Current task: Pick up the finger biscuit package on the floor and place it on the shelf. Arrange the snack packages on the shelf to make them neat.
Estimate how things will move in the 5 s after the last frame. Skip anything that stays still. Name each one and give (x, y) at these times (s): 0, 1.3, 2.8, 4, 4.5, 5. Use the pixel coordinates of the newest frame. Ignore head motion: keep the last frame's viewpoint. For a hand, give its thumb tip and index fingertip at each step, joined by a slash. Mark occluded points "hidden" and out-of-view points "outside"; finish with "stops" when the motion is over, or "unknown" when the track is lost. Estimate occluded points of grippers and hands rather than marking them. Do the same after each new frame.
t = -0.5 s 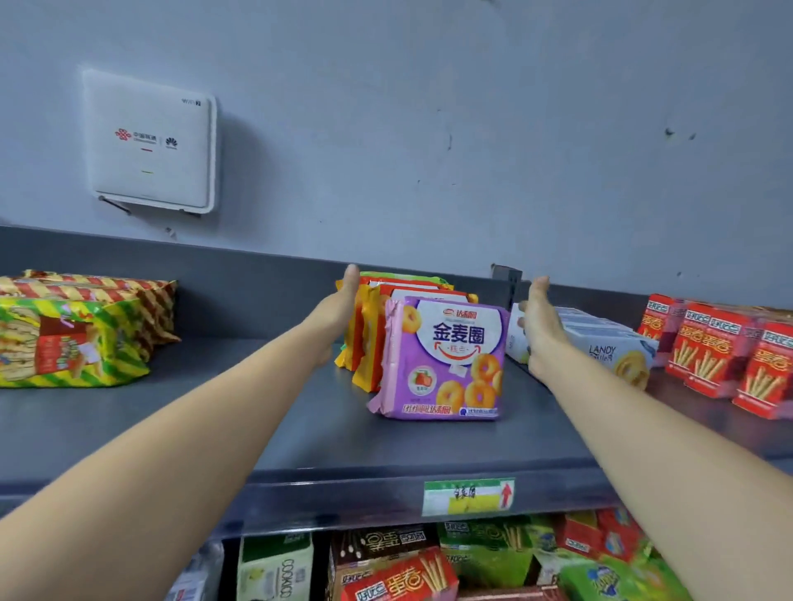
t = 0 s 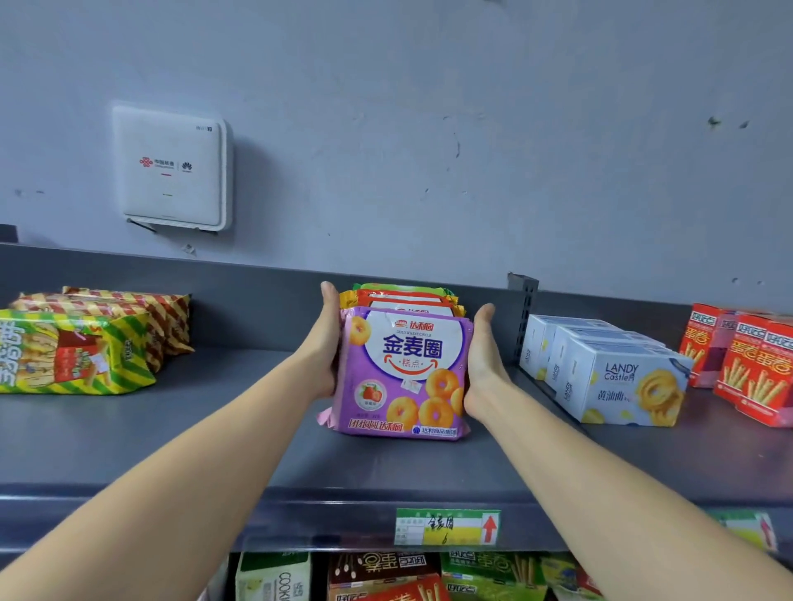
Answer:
row of ring biscuit packs with purple front pack: (401, 368) (401, 367) (424, 369) (424, 369) hidden hidden
row of pale blue Landy Castler cookie boxes: (610, 374) (610, 374) (643, 379) (616, 378) stops
row of pink and red egg roll boxes: (750, 362) (750, 362) (750, 362) (750, 362) (750, 362) outside
left hand: (335, 282)/(391, 333) (350, 274)/(388, 320) (562, 308)/(599, 343) (655, 239)/(615, 261) outside/(777, 312) outside
right hand: (484, 303)/(425, 332) (471, 291)/(416, 321) (677, 319)/(620, 351) outside/(772, 243) outside outside

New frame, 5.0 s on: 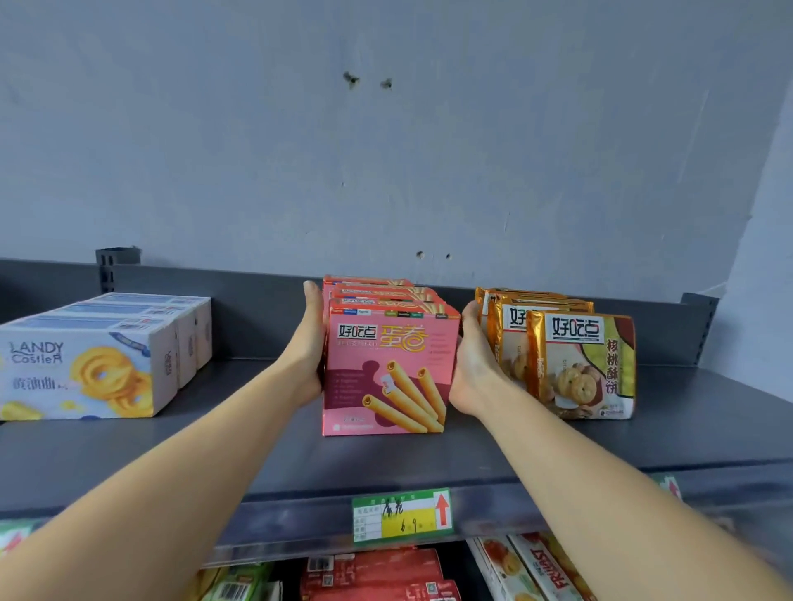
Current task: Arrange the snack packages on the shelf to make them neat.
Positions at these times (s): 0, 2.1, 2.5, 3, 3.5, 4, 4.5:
row of pink and red egg roll boxes: (388, 366) (362, 360) stops
row of gold walnut biscuit packs: (570, 359) (570, 359) (573, 361) (562, 363) (552, 364) (549, 363) (562, 363)
left hand: (313, 279)/(375, 317) (532, 245)/(497, 268) (528, 295)/(543, 320) (491, 306)/(528, 326) (481, 299)/(519, 318) (479, 306)/(506, 336) (505, 310)/(541, 336)
right hand: (468, 297)/(420, 320) (673, 279)/(629, 297) (625, 312)/(571, 331) (617, 303)/(566, 326) (600, 304)/(556, 322) (621, 318)/(570, 341) (623, 325)/(571, 344)

